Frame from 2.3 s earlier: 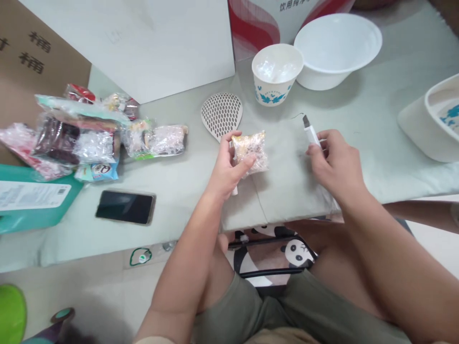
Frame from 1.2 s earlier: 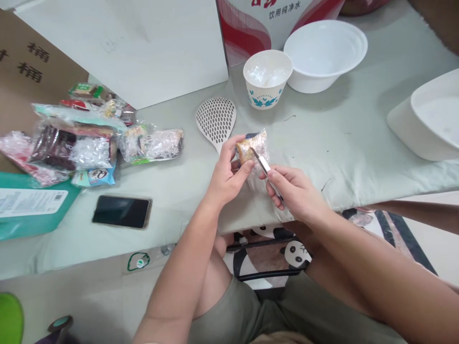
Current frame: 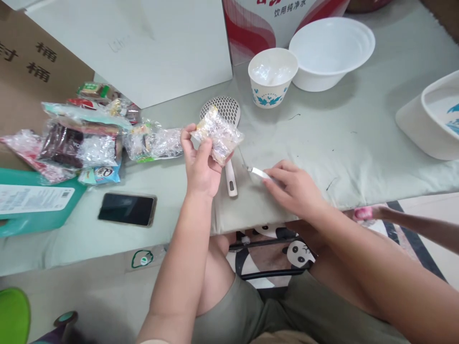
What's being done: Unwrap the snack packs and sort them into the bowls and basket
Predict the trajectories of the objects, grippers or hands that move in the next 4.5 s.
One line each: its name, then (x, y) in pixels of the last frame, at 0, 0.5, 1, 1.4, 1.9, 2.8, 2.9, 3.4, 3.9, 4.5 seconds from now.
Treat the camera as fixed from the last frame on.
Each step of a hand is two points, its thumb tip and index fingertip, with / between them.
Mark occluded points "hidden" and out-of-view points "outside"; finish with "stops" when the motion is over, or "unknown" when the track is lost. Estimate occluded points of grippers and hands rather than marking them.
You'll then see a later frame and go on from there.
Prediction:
white utility knife: (267, 178) (313, 157) stops
yellow and blue snack packs: (217, 136) (261, 160) (233, 150) (262, 164) (263, 167) (263, 184) (261, 181) (267, 168) (267, 180) (267, 164)
clear plastic wrap sheet: (219, 137) (262, 162) (240, 169) (262, 188) (262, 190) (265, 180) (266, 175) (269, 155) (257, 166) (272, 149)
left hand: (210, 137)/(199, 126) (259, 160)/(253, 148) (219, 135)/(214, 133) (266, 186)/(259, 138) (269, 187)/(259, 142) (260, 186)/(263, 157) (262, 184)/(260, 156) (264, 166)/(257, 147) (250, 150)/(247, 156) (277, 178)/(268, 154)
right hand: (265, 179)/(262, 181) (270, 172)/(270, 157) (260, 191)/(259, 196) (266, 177)/(267, 168) (268, 175)/(270, 179) (305, 136)/(307, 145) (311, 135)/(312, 140) (266, 167)/(273, 163) (259, 174)/(272, 169) (279, 152)/(269, 153)

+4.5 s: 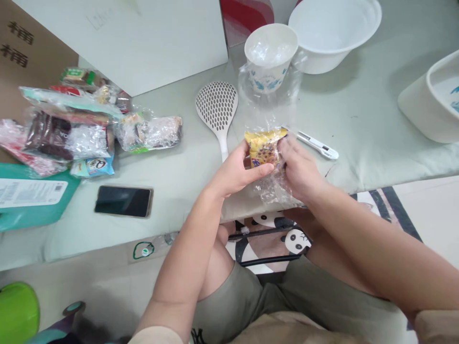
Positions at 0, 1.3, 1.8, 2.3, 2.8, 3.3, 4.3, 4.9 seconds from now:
yellow and blue snack packs: (265, 150) (234, 136) (264, 139) (271, 147) (270, 148) (259, 147) (301, 125) (352, 19)
clear plastic wrap sheet: (270, 134) (265, 147) (271, 136) (273, 132) (242, 148) (232, 137) (232, 141) (229, 143)
left hand: (275, 164)/(265, 141) (220, 125)/(233, 131) (257, 137)/(267, 132) (271, 162)/(253, 129) (207, 134)/(209, 141) (204, 129)/(210, 141) (199, 123)/(206, 139) (186, 114)/(207, 138)
right hand: (276, 137)/(267, 139) (306, 123)/(315, 124) (270, 150)/(273, 133) (253, 154)/(263, 143) (256, 153)/(269, 142) (249, 158)/(260, 138) (297, 122)/(299, 123) (330, 37)/(352, 23)

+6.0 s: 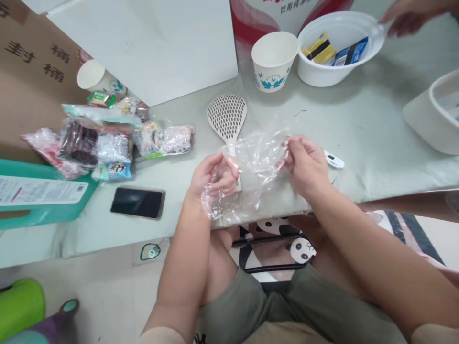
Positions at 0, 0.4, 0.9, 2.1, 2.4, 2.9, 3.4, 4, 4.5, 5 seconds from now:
clear plastic wrap sheet: (251, 167) (261, 161) (265, 174) (268, 181) (265, 182) (263, 185) (254, 184) (256, 175) (267, 179) (262, 163)
left hand: (222, 147)/(230, 178) (215, 146)/(217, 142) (240, 156)/(239, 159) (239, 159)/(240, 158) (251, 174)/(248, 158) (252, 182)/(250, 155) (212, 137)/(218, 159) (213, 144)/(208, 167) (209, 150)/(213, 161) (217, 151)/(212, 158)
right hand: (287, 133)/(284, 145) (304, 131)/(303, 142) (293, 134)/(289, 146) (285, 142)/(283, 151) (286, 142)/(282, 151) (286, 139)/(286, 152) (290, 135)/(290, 149) (310, 121)/(302, 143) (335, 127)/(327, 144) (290, 154)/(299, 159)

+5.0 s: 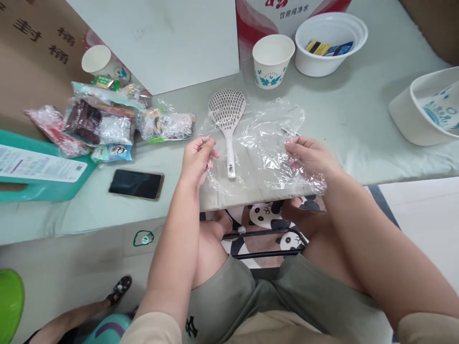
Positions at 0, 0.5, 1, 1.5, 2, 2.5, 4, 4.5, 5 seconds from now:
clear plastic wrap sheet: (257, 148) (250, 148) (247, 153) (250, 144) (251, 139) (245, 151) (245, 168) (263, 162) (259, 168)
left hand: (216, 136)/(212, 142) (217, 146)/(214, 144) (203, 144)/(207, 147) (211, 137)/(205, 136) (214, 142)/(210, 139) (215, 144)/(206, 136) (235, 136)/(252, 145) (267, 178)/(256, 178) (268, 177)/(260, 176)
right hand: (282, 141)/(290, 146) (285, 139)/(282, 138) (289, 148)/(289, 152) (280, 150)/(287, 130) (286, 134)/(293, 133) (275, 153)/(277, 148) (258, 203)/(252, 218) (274, 172)/(279, 175) (264, 183)/(273, 185)

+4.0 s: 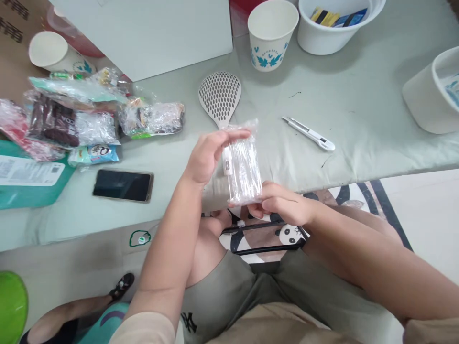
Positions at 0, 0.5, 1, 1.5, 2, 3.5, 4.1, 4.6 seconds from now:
clear plastic wrap sheet: (242, 167) (262, 160) (258, 167) (251, 159) (240, 48) hidden hidden hidden
plastic-wrapped brown and pinkish snack bundle: (165, 118) (165, 118) (165, 118) (165, 118) (165, 118) (167, 123) (237, 156) (256, 136)
left hand: (230, 130)/(250, 140) (268, 178)/(255, 177) (269, 178)/(259, 175) (261, 168)/(257, 158) (252, 57)/(239, 46) unknown
right hand: (258, 207)/(252, 223) (275, 169)/(281, 173) (264, 182)/(274, 185) (257, 177)/(253, 181) (257, 145)/(238, 135) (175, 139)/(160, 113) (240, 167)/(235, 143) (306, 135)/(310, 119)

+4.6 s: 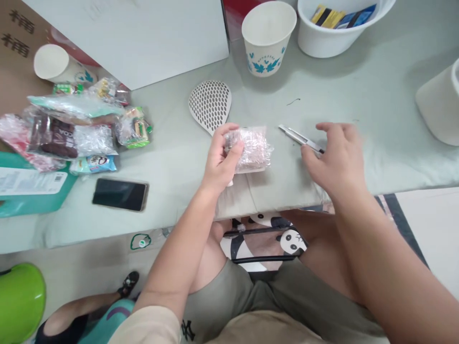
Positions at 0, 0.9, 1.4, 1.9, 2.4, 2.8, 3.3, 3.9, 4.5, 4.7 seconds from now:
white utility knife: (304, 141) (242, 161) (235, 172) (284, 139) (297, 145) stops
plastic-wrapped brown and pinkish snack bundle: (248, 150) (219, 141) (200, 136) (199, 138) (235, 151) (216, 135) (220, 147) (246, 173) (241, 149) (246, 152)
left hand: (240, 140)/(240, 131) (223, 142)/(227, 135) (201, 137)/(205, 130) (175, 131)/(184, 127) (223, 147)/(231, 132) (211, 132)/(202, 120) (219, 152)/(212, 123) (240, 184)/(242, 136) (245, 161)/(240, 134) (250, 166)/(247, 144)
right hand: (304, 147)/(308, 131) (231, 167)/(236, 170) (223, 174)/(231, 185) (282, 148)/(279, 141) (251, 168)/(250, 167) (251, 177)/(249, 189) (252, 179)/(253, 179) (287, 134)/(286, 140) (252, 157)/(258, 162) (252, 155)/(259, 164)

